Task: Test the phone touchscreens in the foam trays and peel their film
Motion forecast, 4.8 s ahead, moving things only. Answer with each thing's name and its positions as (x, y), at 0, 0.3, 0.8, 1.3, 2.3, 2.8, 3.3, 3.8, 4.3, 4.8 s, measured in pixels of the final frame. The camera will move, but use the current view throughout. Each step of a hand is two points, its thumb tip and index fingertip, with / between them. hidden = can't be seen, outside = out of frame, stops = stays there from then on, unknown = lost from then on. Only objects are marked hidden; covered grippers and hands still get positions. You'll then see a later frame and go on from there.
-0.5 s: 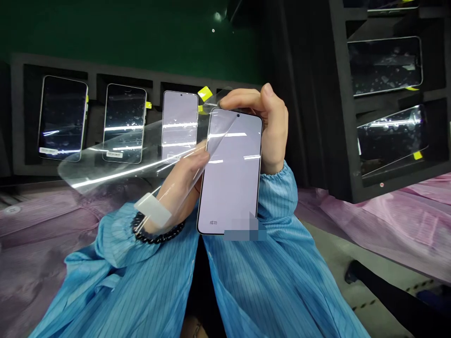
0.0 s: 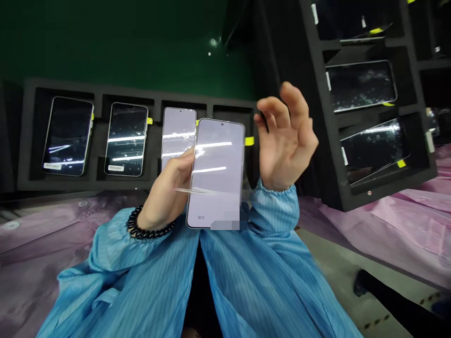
smartphone with lit screen: (217, 174) (224, 145) (237, 142) stops
smartphone with lit screen: (178, 136) (178, 136) (178, 136) (178, 143) (186, 198) (184, 210) (203, 194) (202, 199) (183, 169) (185, 140)
clear film with yellow tab: (215, 164) (227, 146) (239, 140) (239, 140) (239, 140) (239, 140) hidden hidden hidden hidden
clear film with yellow tab: (178, 136) (178, 136) (178, 136) (178, 144) (185, 209) (182, 225) (197, 190) (143, 187) (184, 164) (185, 140)
left hand: (198, 152)/(217, 153) (223, 134)/(226, 132) (174, 111)/(177, 117) (172, 125)/(171, 120) (161, 187)/(176, 164) (152, 206)/(173, 178) (198, 179)/(199, 170) (190, 180)/(201, 161) (168, 155)/(174, 145) (146, 135)/(145, 120)
right hand: (304, 116)/(267, 94) (298, 154)/(276, 136) (257, 156)/(238, 154) (255, 155)/(236, 158) (211, 213)/(222, 204) (221, 246)/(229, 223) (218, 133)/(206, 152) (239, 117)/(192, 139) (288, 118)/(256, 130) (267, 170)/(250, 165)

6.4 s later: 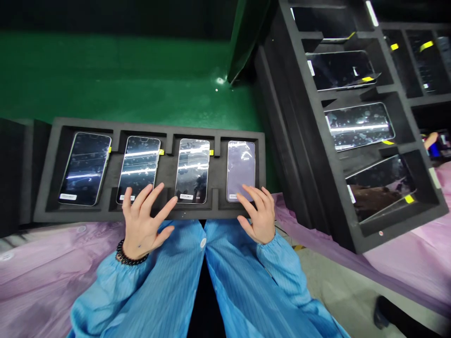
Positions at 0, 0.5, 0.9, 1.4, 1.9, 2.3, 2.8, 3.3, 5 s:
left hand: (176, 226)/(178, 198) (178, 224)/(182, 196) (178, 221)/(182, 195) (178, 221)/(182, 195) (177, 223)/(182, 197) (174, 226)/(174, 196) (171, 225)/(172, 193) (175, 204)/(175, 172) (173, 192)/(174, 169)
right hand: (238, 214)/(235, 193) (238, 213)/(232, 194) (239, 212)/(233, 194) (239, 211)/(233, 196) (239, 212)/(234, 194) (240, 215)/(241, 191) (242, 214)/(238, 192) (231, 190)/(227, 174) unknown

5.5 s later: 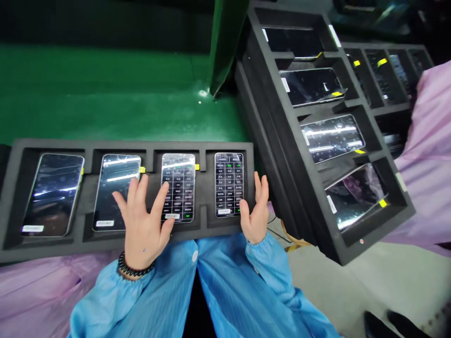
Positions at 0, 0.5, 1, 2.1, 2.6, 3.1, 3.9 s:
smartphone with lit screen: (229, 184) (229, 184) (229, 184) (232, 181) (232, 124) (224, 113) (205, 113)
smartphone with lit screen: (178, 187) (178, 187) (178, 187) (183, 182) (169, 137) (171, 126) (167, 127)
black foam tray with four phones: (146, 192) (146, 192) (146, 192) (156, 187) (124, 147) (131, 134) (132, 136)
left hand: (173, 213)/(167, 183) (188, 217)/(187, 189) (187, 216)/(186, 188) unknown
right hand: (242, 199)/(264, 176) (251, 206)/(250, 187) (242, 201)/(241, 182) (250, 185)/(245, 175) (253, 119)/(251, 110) (244, 106)/(249, 90) (121, 165)/(132, 140)

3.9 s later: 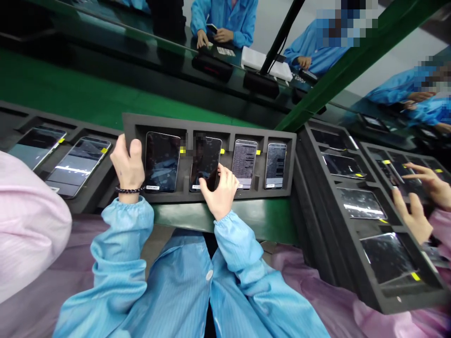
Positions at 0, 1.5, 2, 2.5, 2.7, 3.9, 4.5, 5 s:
right hand: (204, 178)/(217, 165) (212, 183)/(205, 174) (210, 184)/(204, 178) (174, 174)/(168, 156) (210, 161)/(204, 149) (217, 174)/(210, 164) (213, 166)/(206, 156) (221, 171)/(218, 160)

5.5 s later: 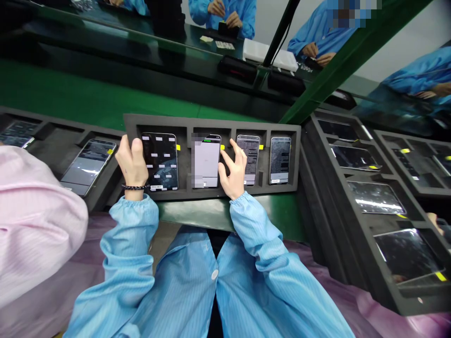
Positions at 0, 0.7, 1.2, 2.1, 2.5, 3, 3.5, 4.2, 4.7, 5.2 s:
smartphone with lit screen: (280, 160) (280, 159) (280, 160) (281, 160) (281, 159) (280, 159) (280, 159) (280, 159) (283, 159) (287, 153)
smartphone with lit screen: (247, 160) (249, 159) (248, 160) (247, 160) (248, 158) (249, 159) (249, 158) (250, 160) (242, 173) (242, 172)
left hand: (135, 138)/(141, 142) (135, 141)/(140, 141) (133, 142)/(140, 143) (128, 143)/(136, 148) (128, 143)/(137, 146) (130, 143)/(139, 143) (137, 141)/(140, 140) (137, 141)/(140, 140) (136, 145)/(139, 142) (145, 137)/(138, 111)
right hand: (221, 163)/(217, 151) (220, 162)/(215, 152) (221, 166)/(215, 157) (210, 179)/(205, 166) (229, 162)/(224, 150) (215, 169)/(210, 166) (219, 162)/(214, 148) (211, 160)/(206, 146) (222, 130)/(222, 109) (195, 144)/(210, 126)

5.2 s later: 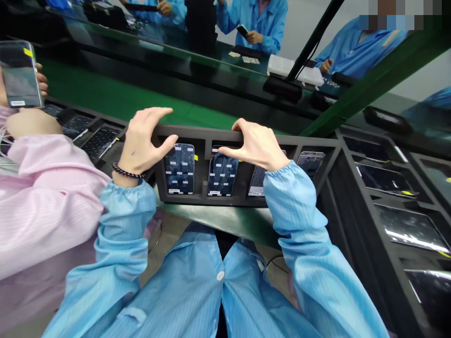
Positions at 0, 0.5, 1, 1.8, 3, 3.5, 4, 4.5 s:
smartphone with lit screen: (308, 166) (308, 165) (309, 163) (305, 169) (301, 172) (298, 172) stops
smartphone with lit screen: (259, 179) (260, 179) (262, 178) (274, 163) (272, 165) (265, 170) stops
left hand: (178, 137)/(175, 115) (179, 150)/(183, 127) (195, 150)/(183, 128) (172, 159)/(164, 150) (162, 170)/(158, 151) (167, 171)/(159, 152) (172, 170)/(159, 152) (188, 172)/(162, 152)
right hand: (218, 149)/(233, 133) (225, 150)/(228, 132) (238, 149)/(229, 129) (217, 160)/(229, 116) (220, 164)/(228, 126) (219, 190)/(213, 180) (231, 196)/(224, 185) (229, 199)/(222, 191)

